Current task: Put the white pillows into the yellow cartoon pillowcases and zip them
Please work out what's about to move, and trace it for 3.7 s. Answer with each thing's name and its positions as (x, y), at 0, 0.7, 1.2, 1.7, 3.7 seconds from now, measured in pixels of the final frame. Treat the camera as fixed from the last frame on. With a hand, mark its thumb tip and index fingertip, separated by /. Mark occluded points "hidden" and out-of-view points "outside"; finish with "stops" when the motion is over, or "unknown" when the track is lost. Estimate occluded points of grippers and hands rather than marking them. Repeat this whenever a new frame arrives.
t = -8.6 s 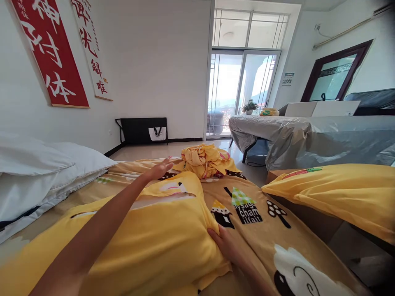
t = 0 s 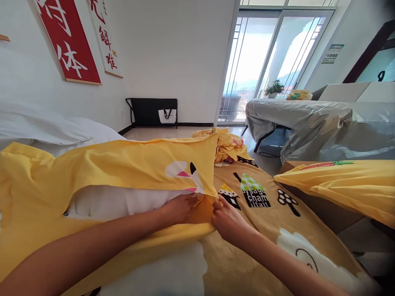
pillow in yellow cartoon pillowcase: (120, 201) (122, 202) (120, 202) (140, 197) (165, 207)
right hand: (216, 220)/(216, 223) (195, 184)/(194, 180) (197, 185)/(197, 190) (223, 185)/(226, 195) (249, 213)/(243, 220)

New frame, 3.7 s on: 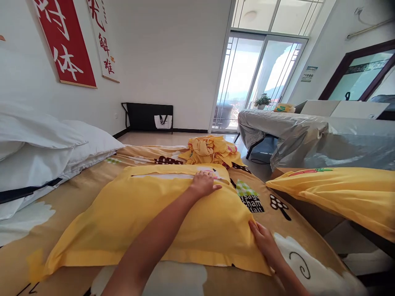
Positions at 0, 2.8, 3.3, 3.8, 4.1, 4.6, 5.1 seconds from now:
pillow in yellow cartoon pillowcase: (164, 214) (166, 219) (172, 218) (178, 216) (179, 213) (179, 210) (172, 214)
right hand: (246, 218)/(241, 226) (253, 226)/(253, 231) (238, 201)/(239, 195) (213, 189)/(211, 180) (226, 187)/(225, 187) (237, 178)/(232, 174) (219, 182)/(218, 173)

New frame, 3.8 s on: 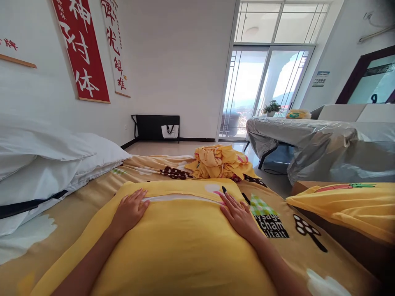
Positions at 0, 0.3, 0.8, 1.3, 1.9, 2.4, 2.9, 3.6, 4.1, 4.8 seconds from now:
pillow in yellow cartoon pillowcase: (182, 240) (184, 236) (183, 234) (175, 237) (167, 242) (170, 243) (165, 238) (162, 239) (164, 238) (162, 234)
left hand: (146, 203)/(147, 193) (140, 196)/(141, 195) (126, 185)/(133, 183) (129, 198)/(139, 194) (128, 201)/(137, 195) (129, 200)/(135, 193) (115, 206)/(122, 199) (122, 208)/(125, 206) (123, 207)/(126, 205) (121, 202)/(122, 206)
right hand: (222, 208)/(220, 196) (238, 205)/(237, 204) (250, 195)/(243, 190) (229, 200)/(227, 188) (201, 223)/(192, 206) (228, 215)/(225, 203) (116, 231)/(116, 216) (128, 205)/(130, 209) (125, 206)/(125, 208) (119, 202)/(128, 205)

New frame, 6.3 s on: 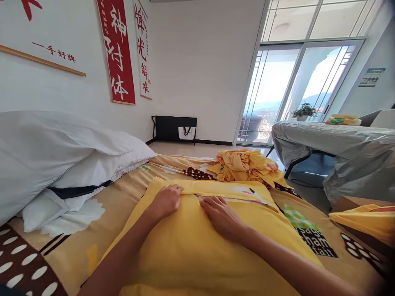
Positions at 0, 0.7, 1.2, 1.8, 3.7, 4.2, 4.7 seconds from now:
pillow in yellow cartoon pillowcase: (207, 237) (206, 236) (205, 237) (203, 238) (215, 240) (210, 240) (217, 243)
left hand: (176, 198)/(183, 193) (192, 190)/(192, 195) (191, 188)/(191, 194) (190, 189)/(191, 195) (245, 197)/(246, 199) (245, 199)/(245, 201) (240, 207)/(242, 211)
right hand: (207, 209)/(199, 205) (199, 196)/(201, 200) (198, 193)/(198, 196) (226, 194)/(225, 196) unknown

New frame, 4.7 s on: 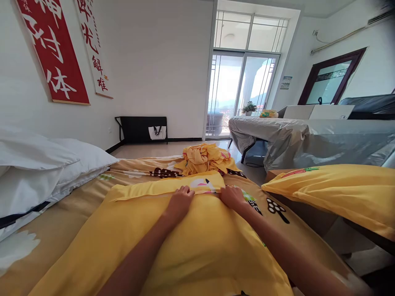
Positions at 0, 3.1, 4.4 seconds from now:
pillow in yellow cartoon pillowcase: (170, 237) (165, 227) (169, 222)
left hand: (190, 198)/(193, 201) (24, 175)/(22, 195) (125, 190)/(126, 188)

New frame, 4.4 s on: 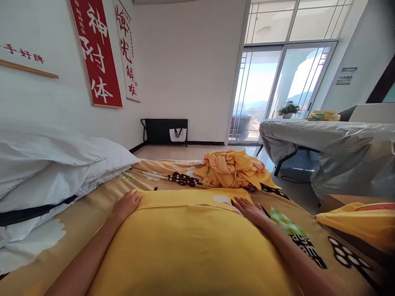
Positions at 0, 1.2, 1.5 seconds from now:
pillow in yellow cartoon pillowcase: (185, 243) (182, 255) (183, 254)
left hand: (140, 195)/(142, 192) (200, 211)/(203, 202) (200, 211)/(196, 198)
right hand: (235, 203)/(232, 197) (232, 204)/(227, 198) (205, 210)/(204, 199)

